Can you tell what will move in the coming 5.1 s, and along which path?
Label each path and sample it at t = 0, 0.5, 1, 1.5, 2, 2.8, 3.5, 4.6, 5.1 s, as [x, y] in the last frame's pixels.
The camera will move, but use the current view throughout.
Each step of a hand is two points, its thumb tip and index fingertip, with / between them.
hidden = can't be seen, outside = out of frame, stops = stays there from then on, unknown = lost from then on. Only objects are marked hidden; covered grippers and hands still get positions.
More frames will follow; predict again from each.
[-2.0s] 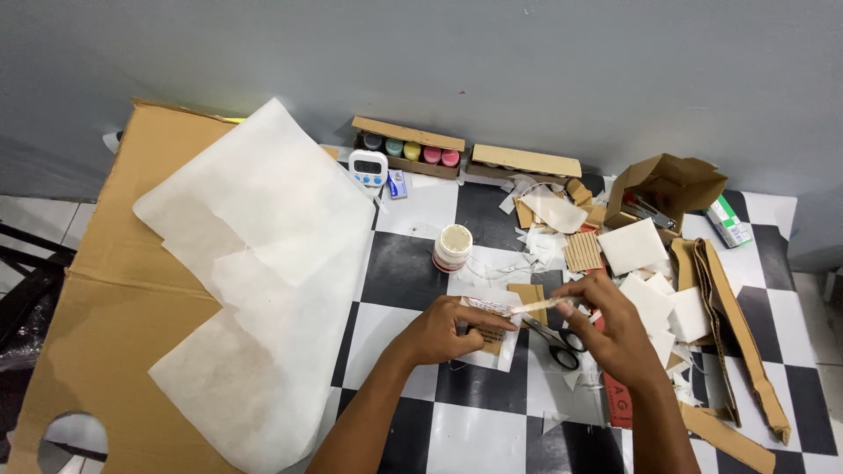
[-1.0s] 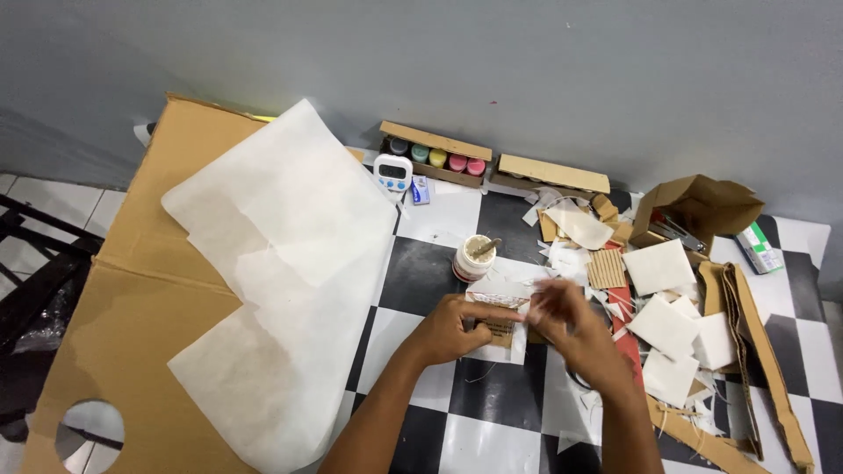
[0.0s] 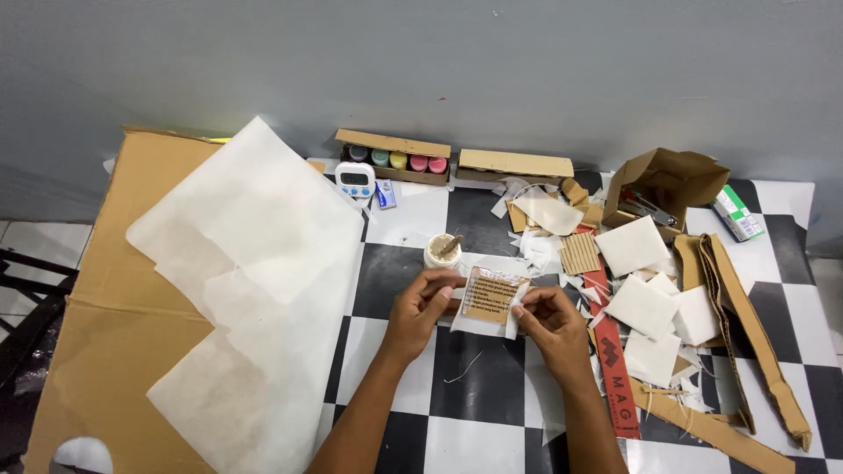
printed cardboard square with white wrapping: [489, 302] [483, 308] [483, 309] [484, 307] [478, 308] [454, 321] [458, 332] [451, 339] [450, 339]
left hand: [451, 290]/[461, 274] [462, 300]/[468, 292] [463, 303]/[471, 288] [469, 313]/[471, 282] [459, 309]/[465, 285] [434, 331]/[438, 317] [434, 342]/[441, 324] [462, 346]/[442, 327] [463, 346]/[441, 318]
right hand: [514, 312]/[523, 303] [504, 315]/[507, 306] [505, 313]/[503, 297] [507, 310]/[505, 290] [495, 323]/[499, 300] [482, 334]/[474, 319] [473, 302]/[463, 285] [494, 304]/[485, 284] [467, 322]/[464, 317]

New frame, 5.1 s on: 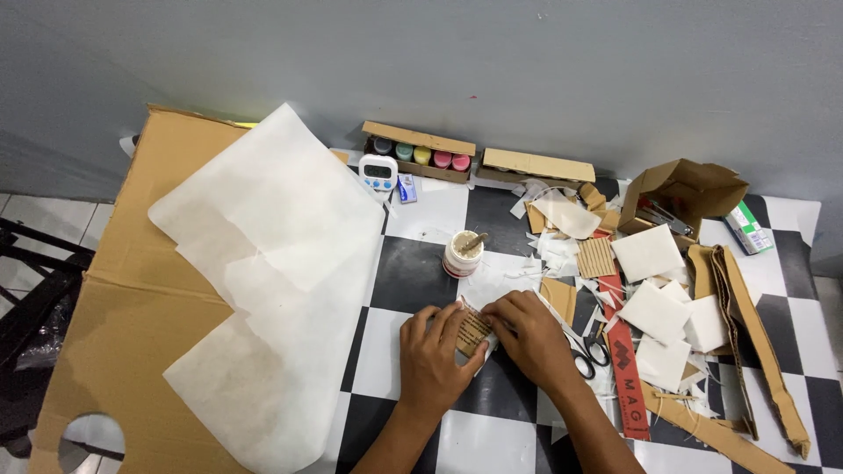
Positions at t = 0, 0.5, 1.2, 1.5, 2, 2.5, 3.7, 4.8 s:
printed cardboard square with white wrapping: [472, 333] [471, 334] [472, 333] [473, 334] [474, 334] [476, 329] [466, 343] [495, 320]
left hand: [485, 341]/[465, 311] [482, 342]/[469, 310] [485, 341]/[468, 309] [484, 340]/[469, 310] [484, 338]/[468, 308] [484, 336]/[471, 307] [471, 333]/[456, 299] [469, 309]/[477, 306]
right hand: [488, 317]/[485, 312] [483, 323]/[483, 317] [502, 336]/[491, 322] [501, 337]/[490, 324] [513, 343]/[488, 321] [507, 338]/[496, 317] [484, 356]/[490, 331] [524, 314]/[521, 287]

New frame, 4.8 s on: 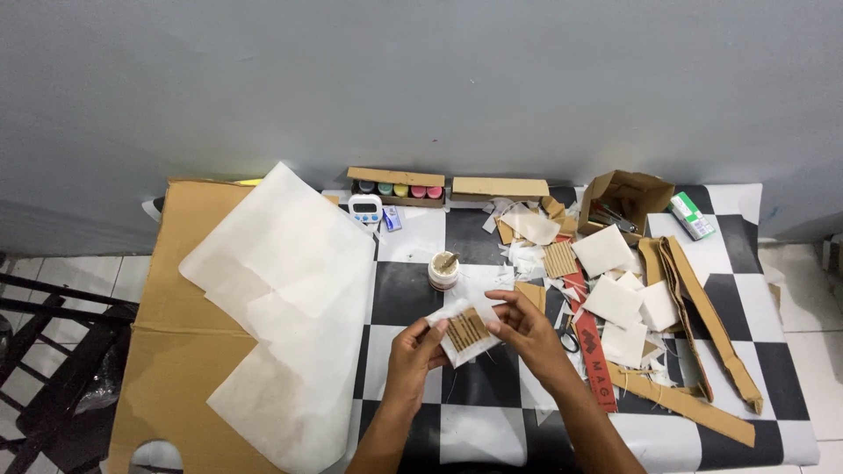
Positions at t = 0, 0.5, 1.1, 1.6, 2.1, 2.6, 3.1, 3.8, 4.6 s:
printed cardboard square with white wrapping: [466, 329] [476, 327] [459, 342] [454, 343] [457, 365] [458, 368] [462, 367] [456, 373] [451, 380]
left hand: [444, 323]/[452, 319] [456, 345]/[459, 322] [472, 360]/[485, 351] [473, 363]/[477, 353] [466, 347]/[480, 362] [466, 347]/[476, 359] [470, 347]/[481, 363] [462, 348]/[476, 367] [476, 391]/[480, 386]
right hand: [488, 322]/[486, 300] [495, 329]/[500, 289] [480, 336]/[480, 309] [481, 340]/[474, 325] [482, 354]/[476, 348] [481, 355]/[470, 353] [487, 355]/[476, 356] [485, 359]/[473, 360] [478, 367]/[472, 369]

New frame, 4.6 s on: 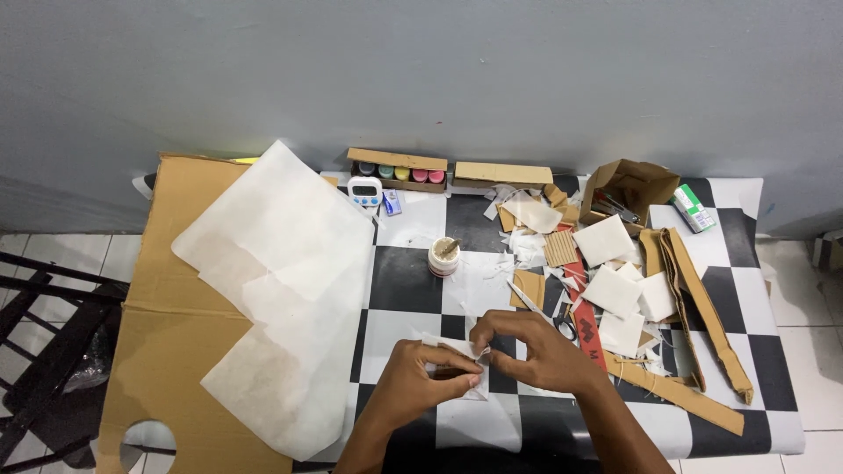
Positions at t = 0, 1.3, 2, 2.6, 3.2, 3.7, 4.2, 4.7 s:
printed cardboard square with white wrapping: [456, 366] [442, 339] [439, 353] [440, 355] [444, 350] [454, 353] stops
left hand: [481, 377]/[484, 372] [464, 360]/[469, 346] [456, 370]/[466, 360] [461, 370]/[466, 364] [468, 366]/[471, 352] [475, 365]/[476, 349] [478, 368]/[480, 351] [481, 372]/[478, 347]
right hand: [484, 354]/[478, 355] [467, 340]/[465, 319] [467, 352]/[457, 350] [469, 356]/[459, 355] [476, 348]/[465, 345] [481, 348]/[471, 344] [486, 351]/[476, 345] [492, 350]/[481, 351]

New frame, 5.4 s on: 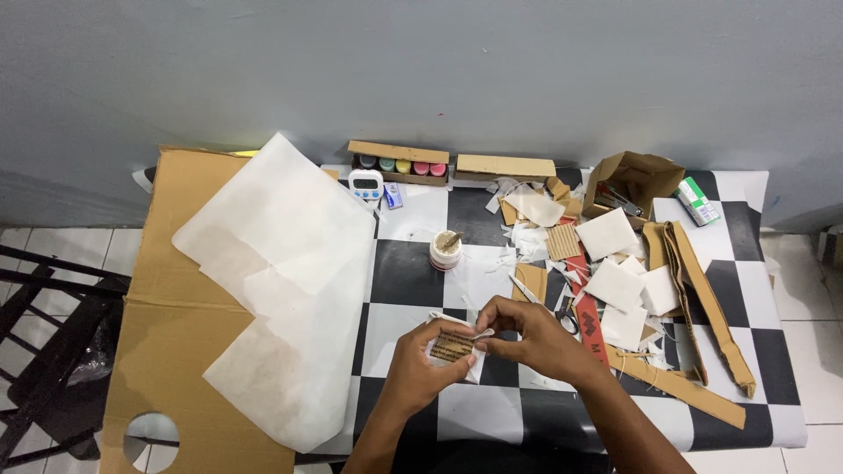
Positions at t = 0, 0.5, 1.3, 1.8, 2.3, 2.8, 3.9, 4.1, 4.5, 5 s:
printed cardboard square with white wrapping: [453, 346] [452, 341] [457, 306] [426, 294] [418, 294] [450, 298] [436, 307] [428, 306] [419, 301] [429, 301]
black-handled scissors: [537, 302] [537, 302] [548, 302] [537, 291] [511, 296] [525, 292] [504, 297] [495, 298] [486, 296] [538, 299]
left hand: [475, 357]/[474, 335] [474, 348]/[470, 332] [475, 314]/[471, 302] [444, 302]/[443, 290] [436, 303]/[437, 292] [469, 310]/[468, 296] [453, 320]/[455, 298] [443, 319]/[446, 297] [439, 314]/[440, 300] [447, 312]/[445, 299]
right hand: [476, 346]/[478, 335] [485, 333]/[477, 330] [557, 328]/[559, 319] [547, 320]/[544, 296] [537, 327]/[522, 296] [555, 312]/[535, 285] [536, 304]/[517, 294] [524, 307]/[509, 294] [516, 306]/[498, 292] [547, 326]/[544, 299]

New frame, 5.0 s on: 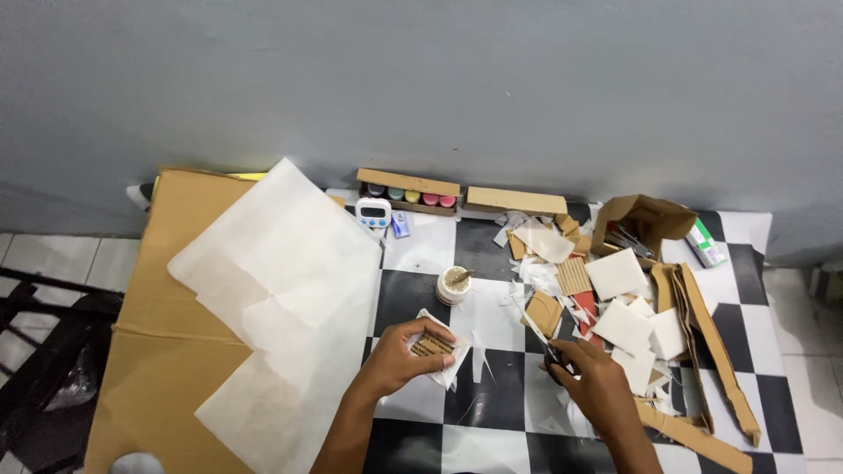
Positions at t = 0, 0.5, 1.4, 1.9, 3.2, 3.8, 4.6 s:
printed cardboard square with white wrapping: [436, 348] [454, 358] [487, 353] [481, 370] [455, 365] stops
left hand: [455, 361]/[452, 344] [473, 374]/[472, 357] [471, 349]/[465, 323] [472, 358]/[473, 325] [466, 375]/[476, 348] [468, 371]/[471, 342] [467, 376]/[476, 354]
right hand: [552, 370]/[550, 341] [532, 371]/[537, 349] [511, 364]/[517, 364] [501, 369]/[504, 365] [485, 361]/[482, 358] [476, 369]/[480, 331] [482, 351]/[484, 349]

